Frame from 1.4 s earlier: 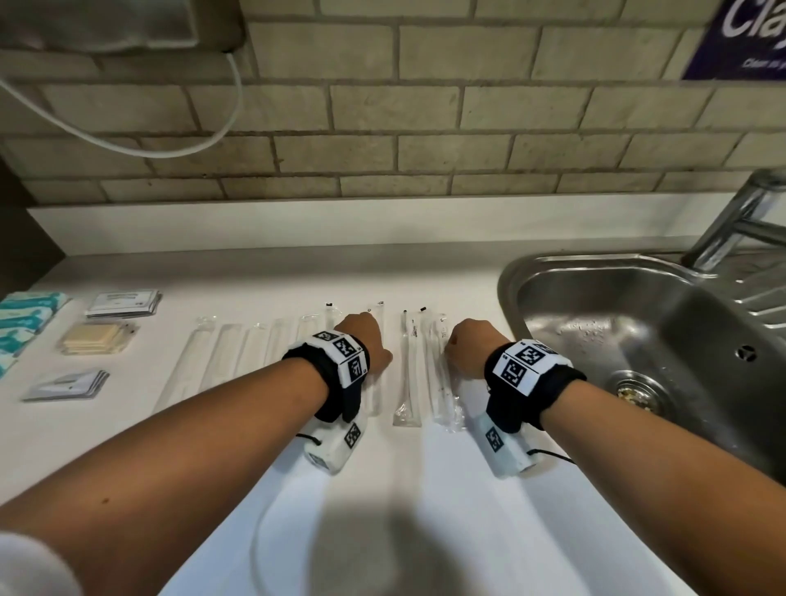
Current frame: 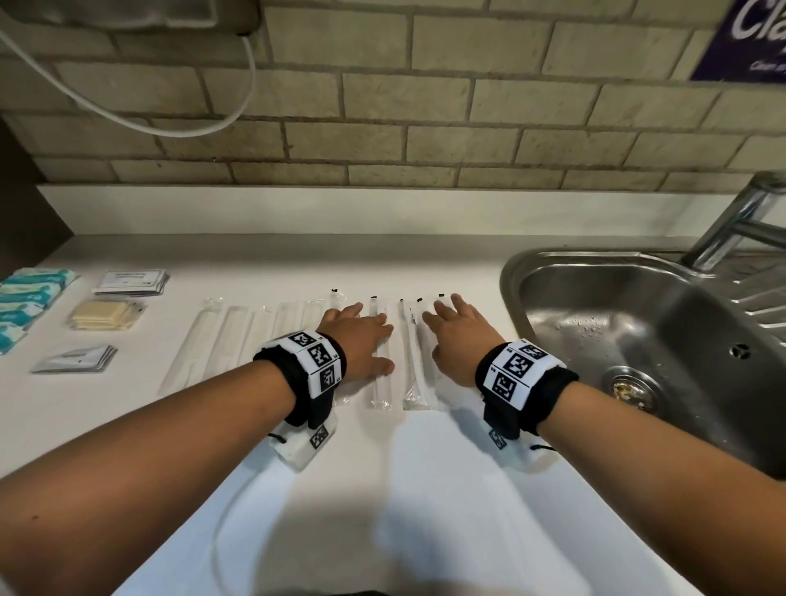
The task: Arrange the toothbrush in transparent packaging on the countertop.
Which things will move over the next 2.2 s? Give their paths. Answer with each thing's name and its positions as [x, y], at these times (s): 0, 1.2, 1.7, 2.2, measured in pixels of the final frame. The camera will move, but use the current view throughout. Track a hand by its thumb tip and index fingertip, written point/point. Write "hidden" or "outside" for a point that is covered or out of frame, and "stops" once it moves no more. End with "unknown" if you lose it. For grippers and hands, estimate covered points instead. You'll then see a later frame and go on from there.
toothbrush in clear wrapper: [379, 354] [361, 349] [362, 327] [362, 327]
toothbrush in clear wrapper: [410, 355] [393, 350] stops
left hand: [397, 364]/[392, 327] [379, 374]/[373, 331] [438, 371]/[428, 328] [445, 381]/[434, 334]
right hand: [440, 343]/[424, 308] [400, 377]/[396, 342] [485, 354]/[462, 326] [471, 373]/[465, 335]

